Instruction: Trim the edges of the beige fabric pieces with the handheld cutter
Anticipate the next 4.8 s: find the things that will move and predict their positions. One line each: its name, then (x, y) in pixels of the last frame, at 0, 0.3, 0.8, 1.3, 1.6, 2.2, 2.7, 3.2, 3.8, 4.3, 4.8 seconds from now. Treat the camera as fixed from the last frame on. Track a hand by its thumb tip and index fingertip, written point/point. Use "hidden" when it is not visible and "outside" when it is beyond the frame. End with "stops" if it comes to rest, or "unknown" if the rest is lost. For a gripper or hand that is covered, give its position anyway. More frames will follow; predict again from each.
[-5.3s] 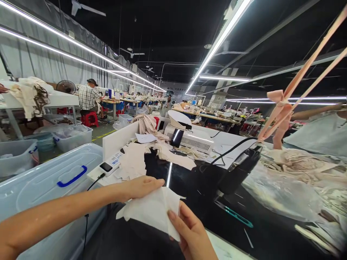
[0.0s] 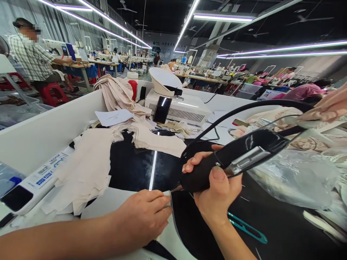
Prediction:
pale beige fabric piece: (117, 200) (116, 200) (116, 200) (115, 200) (115, 200) (116, 200) (116, 200) (111, 195) (121, 200) stops
black handheld electric cutter: (233, 159) (233, 159) (233, 158) (239, 158) (231, 158) (226, 157) (223, 159) (303, 194) hidden hidden outside
left hand: (169, 215)/(169, 210) (169, 217)/(171, 210) (167, 216)/(168, 209) (166, 215)/(167, 208) (167, 215)/(169, 207) (167, 211)/(168, 207) (168, 211)/(168, 205) (159, 198)/(161, 192) (181, 251)/(178, 230) (182, 252)/(179, 233) (179, 251)/(178, 231)
right hand: (211, 161)/(211, 156) (210, 161)/(208, 158) (210, 160)/(212, 151) (214, 158)/(217, 149) (209, 160)/(212, 150) (201, 157)/(206, 155) (198, 160)/(205, 151) (243, 189)/(251, 172) (279, 227)/(275, 198) (275, 226)/(270, 195) (264, 214)/(265, 195)

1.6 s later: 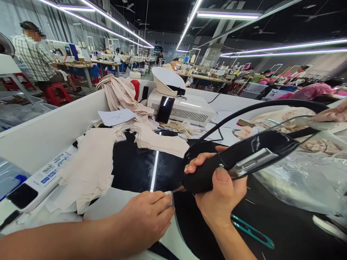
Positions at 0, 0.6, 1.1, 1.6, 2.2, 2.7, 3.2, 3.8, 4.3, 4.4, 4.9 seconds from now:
pale beige fabric piece: (118, 200) (118, 199) (118, 199) (113, 194) (123, 199) stops
black handheld electric cutter: (239, 160) (233, 159) (229, 160) (308, 192) outside outside (333, 231) outside outside (345, 246) (297, 209)
left hand: (170, 216)/(172, 208) (170, 212)/(171, 208) (170, 212)/(171, 206) (161, 199)/(164, 193) (184, 252)/(181, 231) (185, 255)/(182, 235) (182, 252)/(181, 233) (179, 250)/(180, 232) (176, 244)/(176, 231) (176, 244)/(175, 231) (178, 246)/(175, 231)
right hand: (214, 161)/(217, 151) (205, 158)/(211, 157) (203, 161)/(209, 152) (250, 192)/(259, 175) (289, 233)/(285, 202) (285, 232)/(279, 199) (273, 219)/(274, 199) (287, 241)/(278, 208) (287, 240)/(279, 205) (283, 239)/(277, 204) (245, 199)/(249, 182)

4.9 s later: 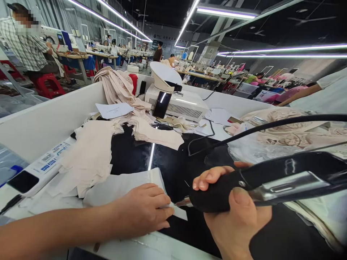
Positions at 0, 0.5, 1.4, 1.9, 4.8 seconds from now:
pale beige fabric piece: (122, 186) (123, 187) (119, 186) (121, 184) (133, 178)
black handheld electric cutter: (268, 182) (275, 186) (260, 201) (275, 197) (246, 195)
left hand: (171, 224)/(168, 213) (170, 225)/(167, 214) (170, 217)/(170, 213) (168, 218)/(166, 211) (157, 216)/(161, 213)
right hand: (228, 175)/(233, 164) (232, 178)/(239, 166) (236, 194)/(237, 179) (236, 189)/(238, 175) (214, 185)/(231, 180)

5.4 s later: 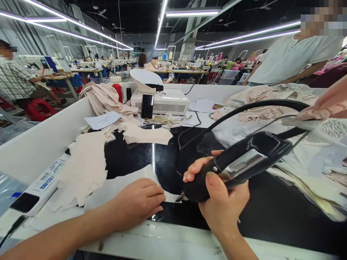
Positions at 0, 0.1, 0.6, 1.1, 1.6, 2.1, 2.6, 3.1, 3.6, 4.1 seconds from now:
pale beige fabric piece: (122, 185) (122, 185) (123, 185) (157, 189) (148, 205) (143, 205) stops
black handheld electric cutter: (234, 166) (235, 166) (232, 165) (233, 153) (219, 152) (212, 150) (211, 148) (207, 148) (208, 149) (207, 155)
left hand: (164, 206)/(165, 202) (164, 206)/(166, 203) (163, 203)/(166, 200) (152, 188)/(156, 192) (158, 189)/(162, 188) (160, 202)/(169, 184) (161, 204)/(169, 186) (160, 203)/(167, 185) (160, 203)/(170, 184) (160, 204)/(167, 186)
right hand: (204, 166)/(213, 156) (204, 165)/(213, 155) (202, 163)/(213, 155) (206, 148)/(219, 146) (195, 151)/(205, 149) (188, 151)/(200, 149) (188, 148)/(198, 148) (184, 149)/(197, 147) (184, 150)/(196, 148) (183, 155)/(194, 150)

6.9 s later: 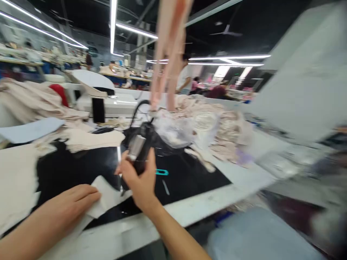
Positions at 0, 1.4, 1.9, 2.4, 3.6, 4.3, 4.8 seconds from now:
pale beige fabric piece: (100, 202) (99, 210) (103, 207) (102, 207) (99, 209) (99, 211) (100, 215)
black handheld electric cutter: (138, 150) (149, 157) (143, 152) (137, 147) (126, 134) (126, 138) (132, 138)
left hand: (76, 203)/(101, 200) (102, 190)/(107, 187) (103, 194)/(108, 186) (102, 194)/(108, 186) (99, 193)/(106, 189) (97, 195)/(105, 191) (106, 199)/(110, 196)
right hand: (118, 157)/(133, 152) (137, 159)/(145, 148) unknown

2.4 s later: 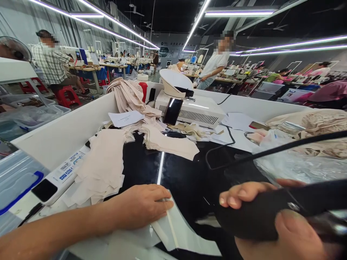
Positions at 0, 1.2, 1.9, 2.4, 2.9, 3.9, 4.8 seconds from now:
pale beige fabric piece: (165, 227) (163, 229) (162, 229) (163, 237) (162, 238) (181, 241) (151, 209)
black handheld electric cutter: (290, 213) (265, 175) (257, 181) (284, 192) (270, 194) outside outside
left hand: (167, 212)/(172, 205) (166, 209)/(171, 208) (161, 208)/(169, 208) (171, 222)/(174, 220) (168, 221)/(172, 223) (178, 235)/(179, 235) (181, 247)/(184, 243)
right hand: (250, 186)/(259, 176) (220, 167)/(230, 161) (218, 172)/(229, 166) (238, 183)/(245, 173) (224, 182)/(233, 174) (305, 242)/(298, 215) (309, 252)/(303, 223)

